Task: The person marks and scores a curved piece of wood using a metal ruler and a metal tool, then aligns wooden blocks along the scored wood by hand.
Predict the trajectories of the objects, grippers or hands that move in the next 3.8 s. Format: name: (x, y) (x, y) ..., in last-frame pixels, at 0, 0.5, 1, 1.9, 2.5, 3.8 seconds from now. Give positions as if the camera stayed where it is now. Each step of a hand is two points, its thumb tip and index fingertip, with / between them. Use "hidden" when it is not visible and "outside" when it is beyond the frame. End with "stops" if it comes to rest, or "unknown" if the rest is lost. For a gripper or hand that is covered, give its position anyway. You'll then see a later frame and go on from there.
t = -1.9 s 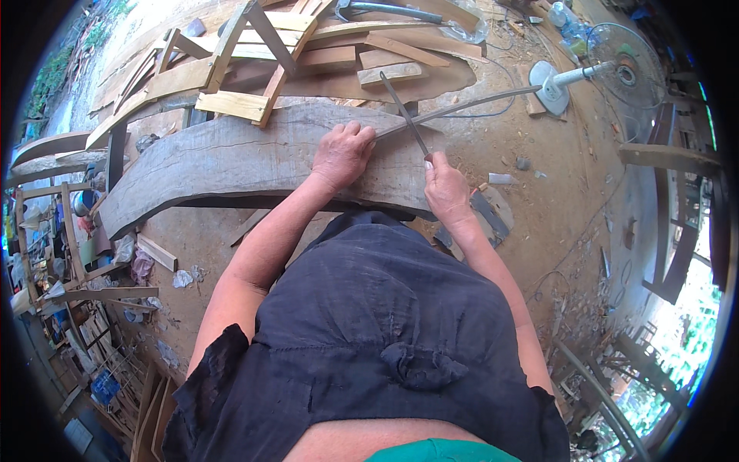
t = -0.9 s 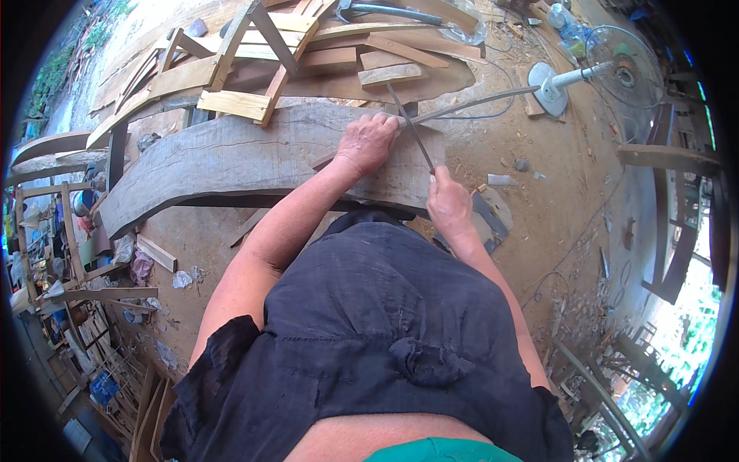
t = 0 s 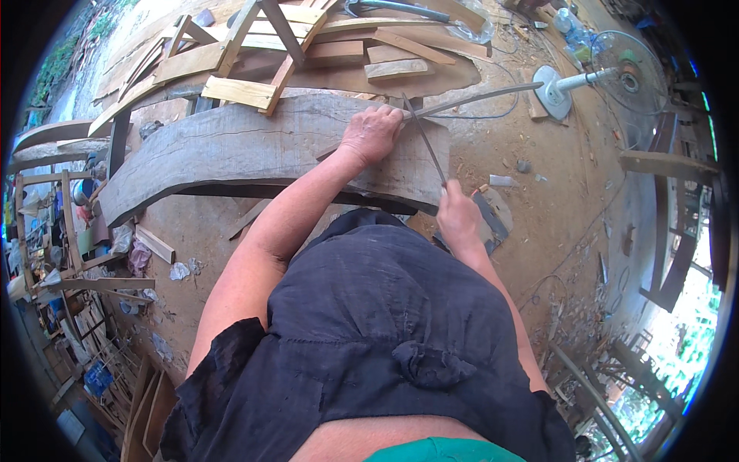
flat metal blade with reddish grip piece: (425, 141) (428, 145) (428, 139) (435, 153) (435, 147) (411, 155)
left hand: (400, 126)/(394, 121) (400, 126)/(393, 121) (401, 125)/(394, 121) (404, 126)/(402, 119) (402, 123)/(398, 119) (381, 125)/(379, 120)
right hand: (442, 187)/(444, 186) (443, 187)/(445, 186) (445, 184)/(448, 183) (444, 210)/(449, 206) (447, 201)/(450, 201) (415, 201)/(414, 208)

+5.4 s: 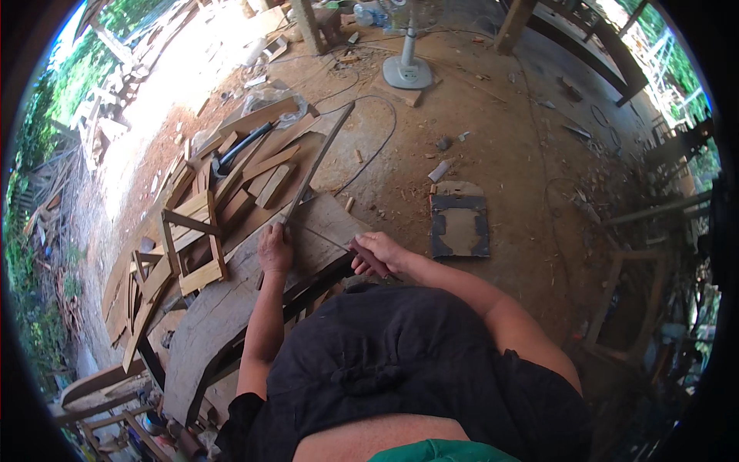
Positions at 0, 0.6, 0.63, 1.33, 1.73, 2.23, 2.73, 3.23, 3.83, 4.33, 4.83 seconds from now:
long thin wooden strip: (307, 182) (303, 196) (303, 197) (304, 196) (311, 200) (315, 196) (310, 199) stops
flat metal blade with reddish grip piece: (326, 239) (330, 240) (329, 241) (339, 249) (346, 254) (340, 252) (342, 216) (318, 218) (298, 231) (299, 237) (308, 229)
left hand: (287, 230)/(282, 230) (291, 228)/(282, 228) (291, 228)/(282, 228) (303, 229)/(295, 212) (316, 242)/(309, 226) (315, 238)/(306, 221) unknown
right hand: (358, 235)/(353, 248) (353, 241)/(350, 249) (352, 243)/(350, 249) (355, 254)/(356, 247) (361, 247)/(359, 249) (361, 249)/(357, 251) (364, 230)/(365, 228) (336, 230)/(338, 225) (335, 236)/(325, 230) (335, 243)/(325, 233) (342, 234)/(334, 227)

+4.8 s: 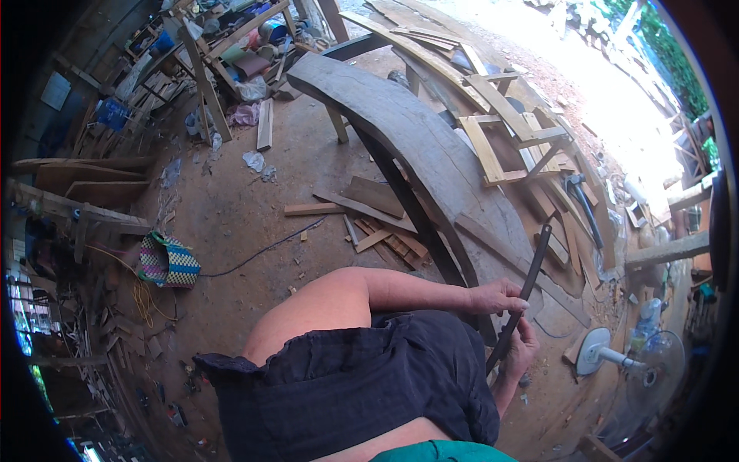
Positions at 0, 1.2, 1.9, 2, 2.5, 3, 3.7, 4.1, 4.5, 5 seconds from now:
flat metal blade with reddish grip piece: (524, 295) (525, 282) (530, 294) (530, 290) (522, 319) (521, 301) (529, 306) (531, 281) (531, 286) (530, 305)
purplish sandpaper sheet: (461, 58) (461, 58) (461, 58) (461, 58) (461, 58) (461, 58) (461, 58) (461, 58) (461, 58) (476, 69)
left hand: (525, 305)/(521, 314) (527, 294)/(516, 301) (525, 306)/(515, 312) (524, 303)/(515, 307) (399, 410)/(466, 408) (244, 400)/(300, 425) (488, 282)/(508, 261) (444, 156)/(442, 150) (450, 72)/(447, 68) (461, 64)/(447, 58)
right hand: (511, 324)/(516, 315) (512, 324)/(512, 315) (503, 328)/(500, 322) (504, 327)/(500, 320) (498, 342)/(494, 339) (497, 332)/(492, 332) (512, 333)/(505, 336) (516, 311)/(510, 314) (514, 319)/(509, 322) (512, 330)/(507, 336)

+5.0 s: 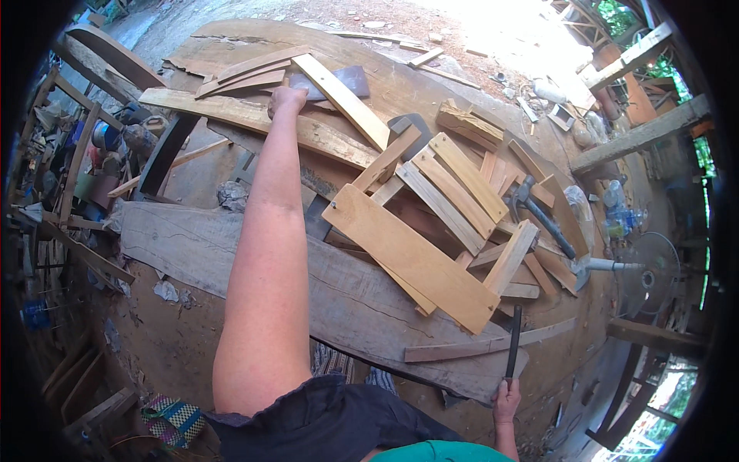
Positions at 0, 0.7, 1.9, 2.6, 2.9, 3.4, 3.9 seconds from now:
long thin wooden strip: (494, 344) (494, 344) (494, 344) (494, 344) (494, 344) (508, 340) (519, 354)
flat metal blade with reddish grip piece: (514, 345) (514, 339) (519, 334) (519, 334) (509, 337) (508, 332) (544, 352)
purplish sandpaper sheet: (328, 84) (223, 61) (227, 394) (227, 394) (227, 394) hidden hidden
left hand: (304, 91)/(282, 90) (202, 51)/(198, 57) (133, 404)/(140, 410) (420, 426)/(419, 415) (468, 384)/(476, 374) (468, 338)/(477, 321) (482, 359)/(489, 347)
right hand: (505, 381)/(502, 385) (504, 376)/(502, 377) (511, 370)/(507, 373) (509, 366)/(505, 366) (502, 368)/(498, 366) (498, 368)/(494, 368) (521, 387)/(515, 387)

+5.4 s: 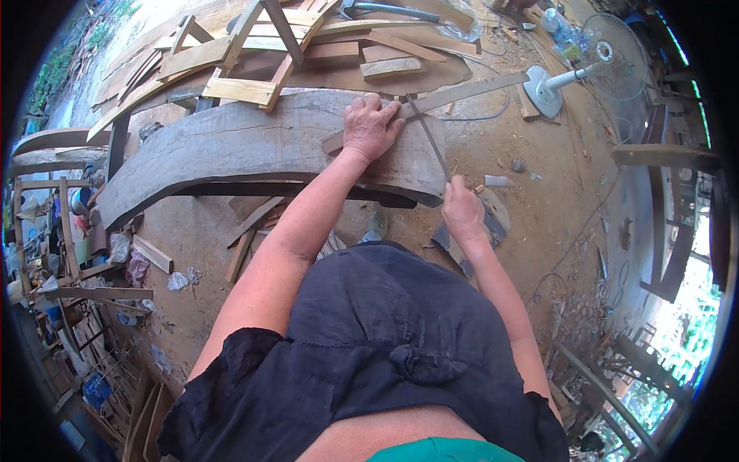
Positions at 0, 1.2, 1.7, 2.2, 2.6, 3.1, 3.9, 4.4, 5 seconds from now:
flat metal blade with reddish grip piece: (431, 139) (416, 110) (416, 107) (413, 104) (423, 120) (419, 117) (432, 145) stops
right hand: (446, 182)/(451, 184) (437, 156)/(441, 158) (439, 154)/(439, 153) (437, 152)/(438, 153) (443, 161)/(444, 161) (439, 159)/(442, 159) (452, 187)/(451, 185) stops

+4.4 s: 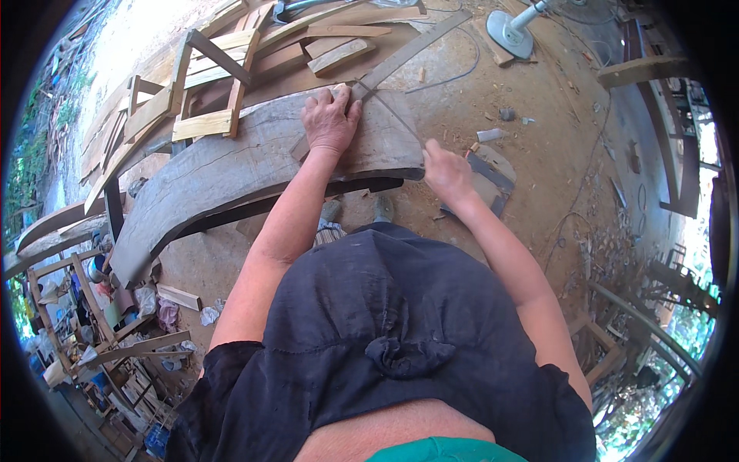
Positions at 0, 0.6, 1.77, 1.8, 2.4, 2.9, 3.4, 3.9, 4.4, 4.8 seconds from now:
long thin wooden strip: (373, 79) (372, 79) (372, 81) (370, 78) (382, 75) (380, 75) (389, 81) stops
flat metal blade with reddish grip piece: (396, 115) (396, 116) (393, 115) (395, 112) (368, 83) (397, 42) (392, 93) (387, 97) (389, 99) (397, 108)
left hand: (359, 105)/(348, 90) (358, 104)/(348, 89) (356, 106)/(346, 91) (356, 105)/(347, 89) (360, 105)/(351, 88) (359, 104)/(348, 89) (362, 107)/(356, 95) stops
right hand: (429, 153)/(429, 151) (429, 155)/(429, 153) (418, 142)/(417, 140) (423, 147)/(423, 145) (398, 114)/(398, 113) (426, 89)/(432, 96) (418, 135)/(424, 136) (414, 134)/(421, 136) (418, 138)/(423, 139) (426, 147)/(432, 148)

